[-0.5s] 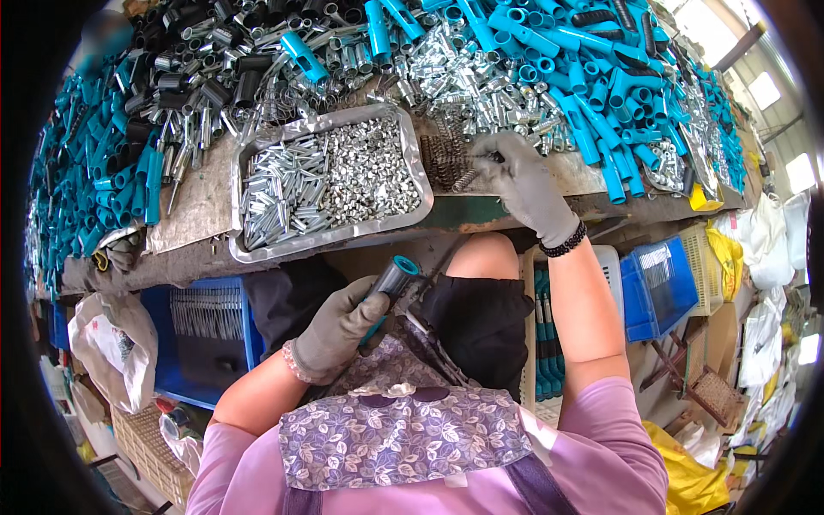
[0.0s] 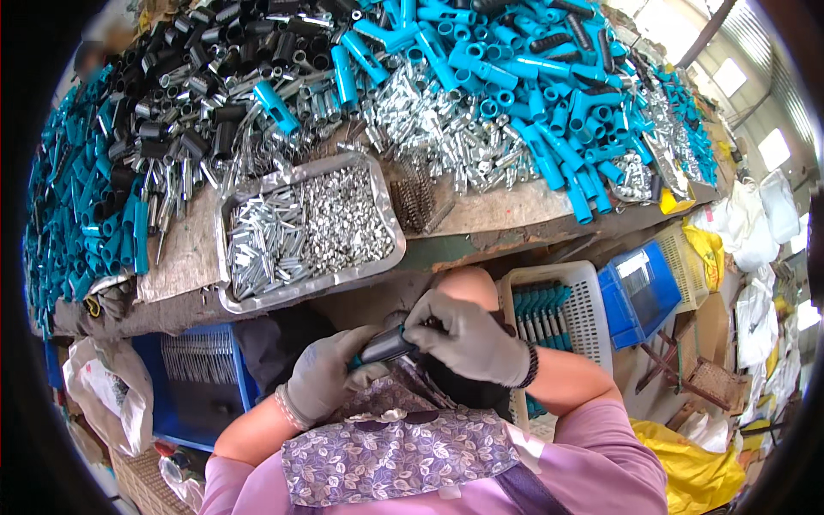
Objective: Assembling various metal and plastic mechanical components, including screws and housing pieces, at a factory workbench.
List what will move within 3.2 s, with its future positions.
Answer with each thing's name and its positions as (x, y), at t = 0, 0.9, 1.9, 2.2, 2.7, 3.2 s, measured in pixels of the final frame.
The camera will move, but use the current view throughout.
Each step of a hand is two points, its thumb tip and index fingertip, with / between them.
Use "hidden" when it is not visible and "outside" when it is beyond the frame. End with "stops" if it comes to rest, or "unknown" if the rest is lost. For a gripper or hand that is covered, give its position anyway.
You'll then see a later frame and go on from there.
teal tube with black collar: (384, 345) (323, 340) (344, 383) (356, 411) (361, 376) (370, 361)
metal coil spring: (422, 326) (340, 318) hidden hidden hidden hidden
teal and black pistol-grip handle: (546, 49) (546, 49) (376, 287) (459, 355) (489, 330) (448, 290)
left hand: (387, 372)/(380, 336) (315, 360)/(333, 338) (341, 406)/(346, 371) (355, 431)/(364, 405) (362, 404)/(349, 354) (379, 397)/(370, 350)
right hand: (408, 335)/(412, 327) (486, 30)/(493, 22) (380, 347)/(362, 285) (433, 399)/(413, 333) (472, 350)/(458, 302) (474, 249)/(435, 234)

